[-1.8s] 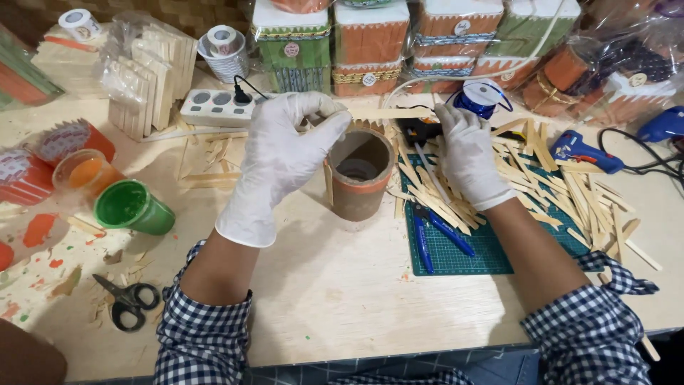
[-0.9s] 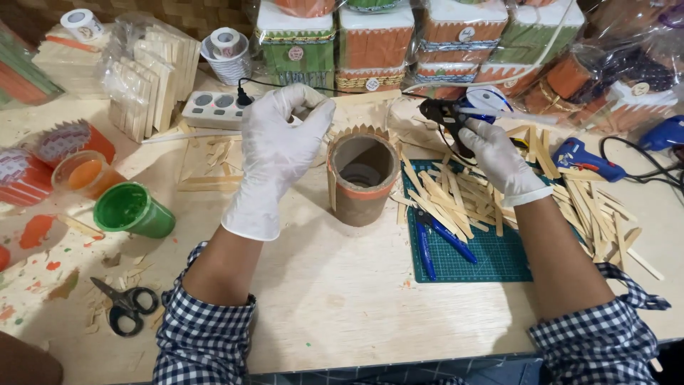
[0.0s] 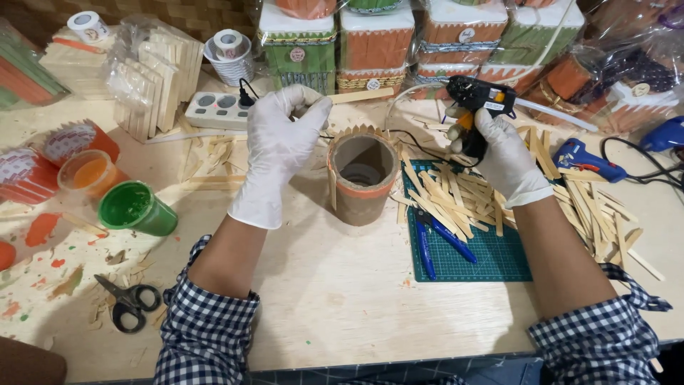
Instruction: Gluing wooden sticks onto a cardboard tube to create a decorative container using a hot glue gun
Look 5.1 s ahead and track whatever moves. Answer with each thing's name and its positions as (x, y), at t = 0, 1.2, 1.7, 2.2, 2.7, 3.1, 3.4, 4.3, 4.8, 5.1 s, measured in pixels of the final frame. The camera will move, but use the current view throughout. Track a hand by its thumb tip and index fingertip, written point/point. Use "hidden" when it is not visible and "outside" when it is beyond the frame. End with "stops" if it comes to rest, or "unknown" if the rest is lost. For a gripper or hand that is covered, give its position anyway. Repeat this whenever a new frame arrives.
black hot glue gun: (478, 98) (441, 128) (441, 134) (435, 139) (441, 132) (436, 130) (462, 107) (419, 134) stops
flat wooden stick: (353, 97) (364, 117) (364, 118) (362, 118) (363, 119) (361, 112) (346, 82) (365, 87) (387, 127) (385, 131)
left hand: (334, 105)/(329, 109) (358, 122)/(356, 126) (352, 121)/(351, 124) (353, 118)/(349, 122) (361, 123)/(356, 127) (353, 125)/(349, 119) (321, 94)/(318, 94) (332, 96)/(327, 100) (349, 123)/(342, 136) (348, 121)/(338, 136)
right hand: (474, 110)/(459, 115) (439, 144)/(442, 164) (433, 150)/(432, 155) (424, 145)/(435, 137) (431, 149)/(438, 153) (417, 142)/(427, 132) (457, 123)/(456, 137) (450, 119)/(451, 98) (423, 144)/(441, 129) (432, 136)/(441, 142)

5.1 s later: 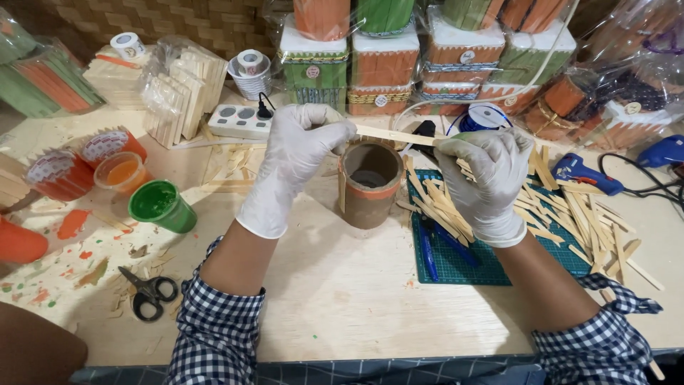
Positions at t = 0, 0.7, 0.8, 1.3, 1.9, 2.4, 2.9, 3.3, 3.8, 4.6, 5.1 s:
cardboard tube with sticks glued on: (371, 183) (371, 183) (371, 183) (379, 180) (350, 174) (349, 174) (349, 170) stops
flat wooden stick: (393, 136) (403, 165) (407, 168) (449, 148) (399, 178) (361, 200) (369, 194) (367, 189) stops
left hand: (361, 127)/(352, 140) (393, 164)/(393, 171) (400, 171)/(397, 176) (405, 204)/(383, 164) (320, 173)/(327, 154) (337, 224)/(347, 166) (352, 209)/(334, 149) (365, 212)/(312, 150) (366, 209)/(308, 149) stops
right hand: (435, 141)/(444, 146) (400, 168)/(408, 164) (404, 166)/(414, 171) (450, 146)/(458, 144) (398, 181)/(395, 164) (362, 185)/(360, 177) (371, 180)/(372, 176) (363, 176)/(368, 172) (367, 168)/(359, 170) (370, 162)/(360, 170) (366, 162)/(360, 170)

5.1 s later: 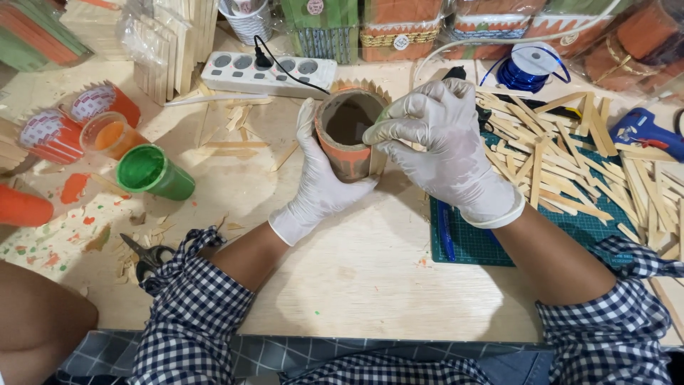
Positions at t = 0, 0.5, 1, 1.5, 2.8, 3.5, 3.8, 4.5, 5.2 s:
left hand: (379, 177)/(309, 106) (380, 175)/(310, 106) (380, 173)/(311, 105) (383, 180)/(308, 106) (385, 182)/(307, 105) (366, 179)/(328, 98) (373, 169)/(317, 92) (353, 162)/(299, 85) (375, 157)/(313, 80)
right hand: (373, 127)/(365, 138) (376, 121)/(362, 134) (372, 131)/(365, 126) (366, 134)/(367, 131) (430, 102)/(413, 82) (357, 180)/(355, 107) (357, 167)/(365, 104) (366, 177)/(374, 118) (372, 178)/(376, 110)

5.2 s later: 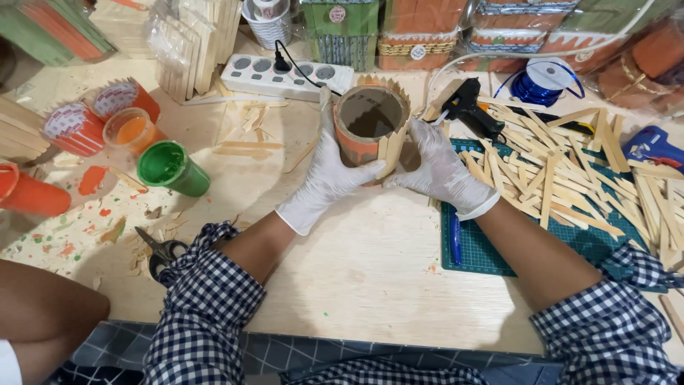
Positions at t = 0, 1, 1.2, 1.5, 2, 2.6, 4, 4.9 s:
flat wooden stick: (383, 155) (383, 153) (385, 151) (389, 150) (392, 150) (394, 150) (397, 148) (403, 143)
left hand: (389, 163)/(332, 86) (384, 161)/(332, 85) (386, 158)/(336, 88) (387, 160)/(330, 93) (389, 169)/(351, 104) (391, 169)/(353, 102) (400, 169)/(352, 96) (396, 185)/(361, 103)
right hand: (384, 184)/(391, 117) (380, 184)/(393, 118) (382, 185)/(394, 126) (382, 183)/(393, 134) (387, 181)/(398, 131) (384, 178)/(393, 127) (394, 180)/(404, 114) (477, 150)/(486, 139)

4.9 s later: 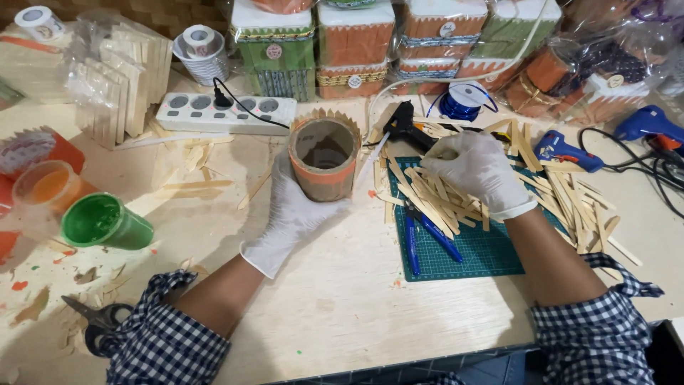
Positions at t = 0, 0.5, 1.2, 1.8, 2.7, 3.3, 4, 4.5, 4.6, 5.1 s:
black hot glue gun: (404, 124) (404, 124) (404, 124) (404, 124) (404, 124) (404, 122) (416, 118) (438, 110) (442, 105) (433, 125)
flat wooden stick: hidden (427, 176) (416, 157) (423, 124) (408, 163) (408, 155) (417, 152) (411, 147) (401, 146) (398, 155)
left hand: (353, 209)/(308, 134) (353, 211)/(295, 127) (374, 240)/(369, 228) (428, 197)/(409, 161) (392, 169)/(405, 180) (385, 177)/(403, 185) (391, 181)/(409, 180) (387, 177)/(405, 186) (382, 174)/(400, 182) (381, 176)/(398, 171)
right hand: (421, 167)/(426, 156) (421, 207)/(428, 187) (431, 179)/(420, 163) (451, 122)/(455, 115) (431, 172)/(434, 155) (420, 146)/(422, 122) (432, 140)/(435, 109) (453, 128)/(441, 109) (453, 123)/(449, 108) (416, 142)/(423, 125)

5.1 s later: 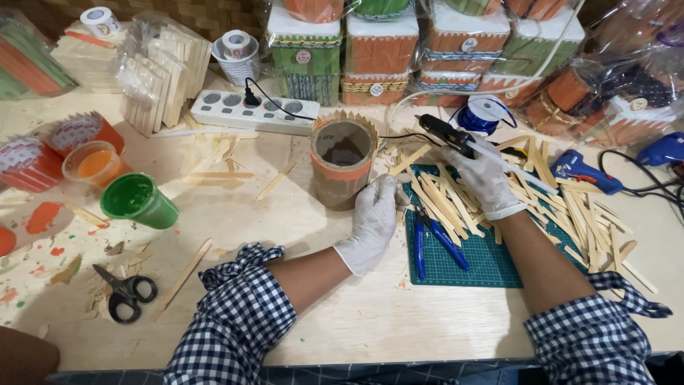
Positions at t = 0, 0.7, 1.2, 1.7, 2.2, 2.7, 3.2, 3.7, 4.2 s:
black hot glue gun: (447, 135) (439, 159) (436, 155) stops
flat wooden stick: (410, 159) (399, 149) (395, 147) stops
left hand: (392, 178)/(409, 176) (384, 175)/(398, 177) (382, 173)/(392, 170) stops
right hand: (429, 150)/(438, 134) (421, 178)/(428, 161) (423, 174)/(430, 160) (426, 168)/(432, 167) (424, 166)/(431, 170) (423, 164)/(433, 169) (424, 164)/(435, 170) (422, 161)/(432, 167) (417, 161)/(424, 159)

